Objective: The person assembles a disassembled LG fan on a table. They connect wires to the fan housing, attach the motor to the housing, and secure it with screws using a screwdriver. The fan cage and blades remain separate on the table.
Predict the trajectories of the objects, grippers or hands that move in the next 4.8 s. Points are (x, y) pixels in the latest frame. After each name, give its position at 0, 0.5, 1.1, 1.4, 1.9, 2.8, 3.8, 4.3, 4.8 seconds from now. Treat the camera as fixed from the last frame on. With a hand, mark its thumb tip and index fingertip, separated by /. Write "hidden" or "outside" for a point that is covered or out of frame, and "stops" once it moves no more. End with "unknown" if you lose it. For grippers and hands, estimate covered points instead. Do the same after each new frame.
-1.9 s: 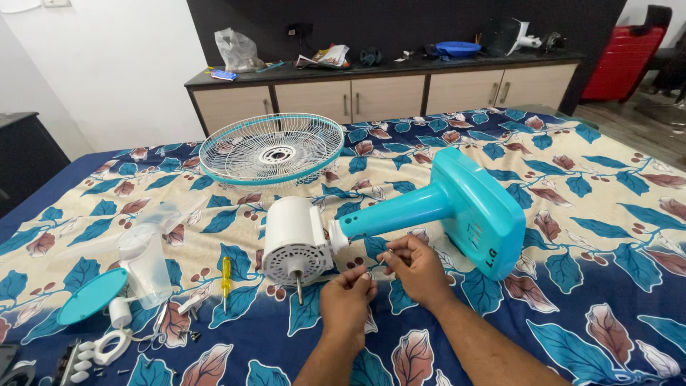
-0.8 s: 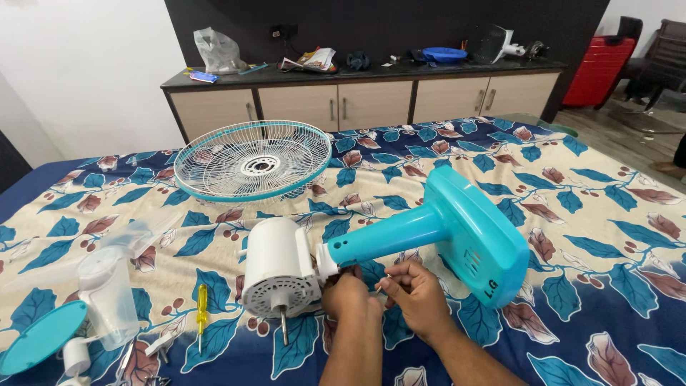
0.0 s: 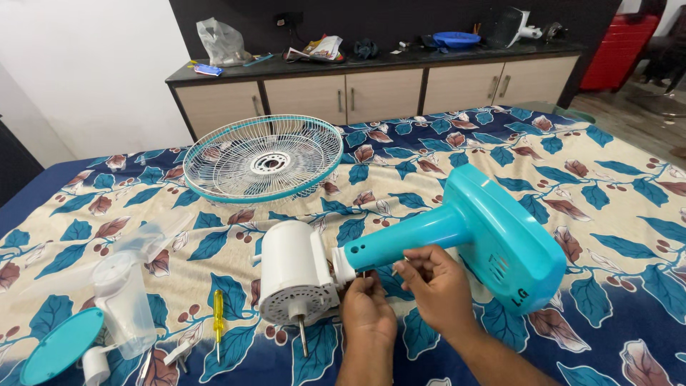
yellow screwdriver: (218, 321) (218, 321) (218, 321) (218, 321) (218, 321) (218, 321) (219, 325) (212, 336) (253, 305)
small metal screw: (399, 267) (382, 260) (363, 251) (352, 246) hidden hidden (355, 249) stops
left hand: (368, 278)/(361, 266) (350, 271)/(357, 265) (349, 270)/(360, 259) (349, 270)/(357, 258) (349, 268)/(359, 259) (352, 270)/(363, 262) (361, 276)/(362, 270) (357, 276)/(360, 274) (356, 285)/(358, 281)
right hand: (398, 266)/(404, 256) (346, 247)/(351, 237) (350, 255)/(350, 245) (350, 259)/(350, 239) (353, 264)/(354, 246) (355, 265)/(354, 244) (233, 373)/(243, 362) (231, 366)/(238, 345) (283, 339)/(283, 330)

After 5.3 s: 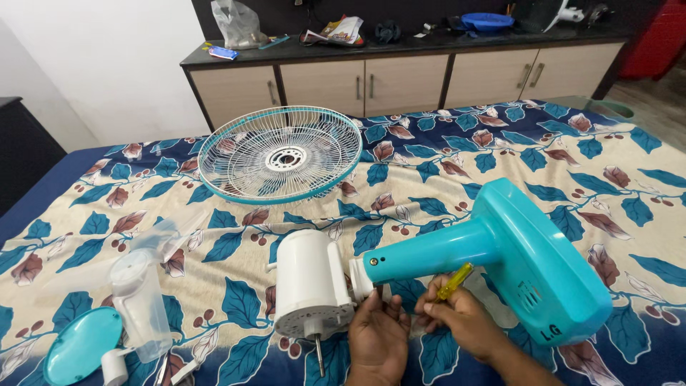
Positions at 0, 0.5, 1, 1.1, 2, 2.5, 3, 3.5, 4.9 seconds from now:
yellow screwdriver: (452, 284) (443, 292) (413, 233) (402, 229) (371, 238) stops
right hand: (427, 305)/(426, 300) (422, 307)/(434, 273) (399, 250)/(425, 201) (387, 248)/(411, 197) (361, 236)/(359, 208) (356, 241)/(359, 220) (364, 233)/(360, 217) stops

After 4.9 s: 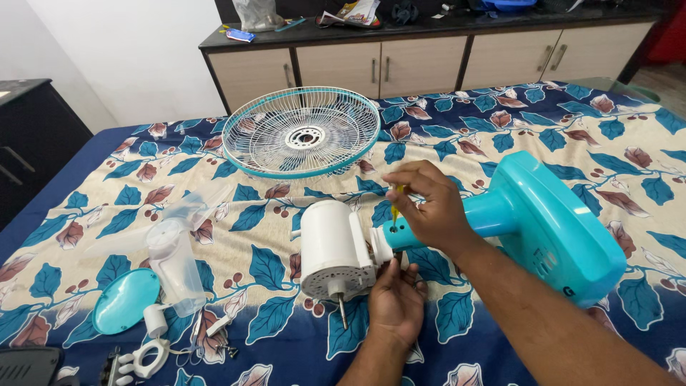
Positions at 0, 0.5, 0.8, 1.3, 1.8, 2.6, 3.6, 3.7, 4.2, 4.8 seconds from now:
right hand: (390, 194)/(387, 180) (393, 192)/(395, 176) (393, 196)/(391, 178) (393, 197)/(390, 183) (392, 197)/(394, 183) (387, 203)/(396, 184) (388, 206)/(403, 177) (392, 201)/(395, 174) (384, 201)/(401, 181) (387, 208)/(382, 190)

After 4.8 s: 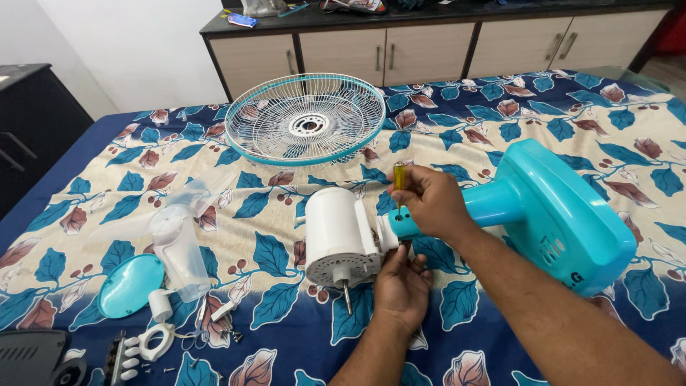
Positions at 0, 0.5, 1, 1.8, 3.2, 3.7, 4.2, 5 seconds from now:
right hand: (391, 194)/(387, 177) (393, 186)/(411, 150) (389, 184)/(391, 167) (402, 182)/(395, 169) (389, 187)/(400, 163) (395, 185)/(397, 164) (398, 186)/(414, 161) (393, 194)/(412, 168)

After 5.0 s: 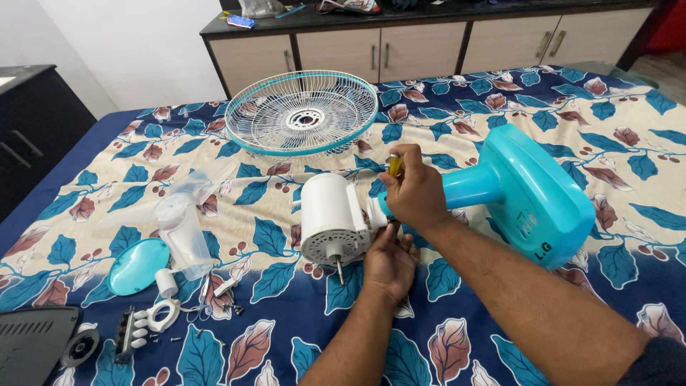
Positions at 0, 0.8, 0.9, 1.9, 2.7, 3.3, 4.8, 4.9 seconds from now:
yellow screwdriver: (394, 168) (398, 173) (394, 176) (463, 248) (394, 271) (191, 279) (206, 293) (206, 293)
white wing knob screw: (225, 287) (225, 287) (225, 287) (225, 287) (225, 287) (225, 287) (344, 271) (385, 278)
left hand: (389, 225)/(393, 217) (390, 228)/(395, 218) (391, 227)/(395, 218) (454, 289)/(444, 249) (383, 293)/(384, 279) (200, 299)/(183, 284) (348, 293)/(339, 291) (387, 299)/(379, 299)
right hand: (379, 174)/(395, 149) (382, 179)/(395, 161) (380, 178)/(394, 160) (448, 235)/(460, 222) (423, 259)/(432, 269) (420, 263)/(433, 270) (415, 272)/(427, 269) (414, 286)/(421, 269)

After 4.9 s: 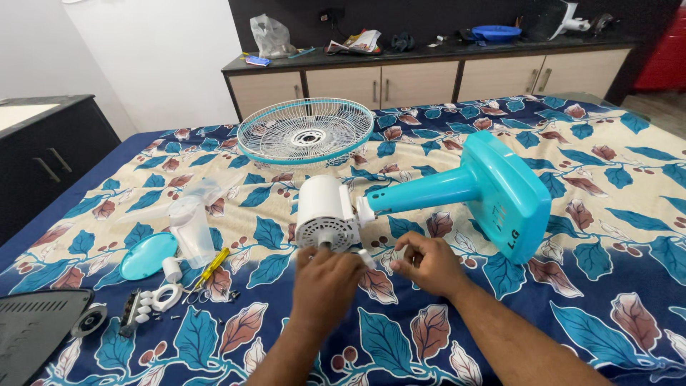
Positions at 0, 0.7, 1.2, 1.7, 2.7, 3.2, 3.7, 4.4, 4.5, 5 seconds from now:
white wing knob screw: (367, 258) (429, 229) (456, 224) (456, 222) (453, 219) (431, 221) (424, 219) (400, 185) stops
left hand: (363, 267)/(357, 267) (330, 243)/(310, 235) (335, 242)/(339, 255) (325, 230)/(341, 252) (365, 271)/(382, 281) (392, 233)/(397, 231) (406, 229)/(410, 223) (431, 262)/(429, 244) (404, 246)/(404, 233) (379, 219)/(365, 214)
right hand: (390, 263)/(398, 251) (422, 232)/(415, 235) (463, 214)/(453, 222) (463, 209)/(451, 217) (439, 216)/(431, 219) (434, 221)/(425, 223) (419, 221)/(422, 217) (393, 187)/(398, 174) (395, 184)/(403, 173) (398, 189)/(405, 178)

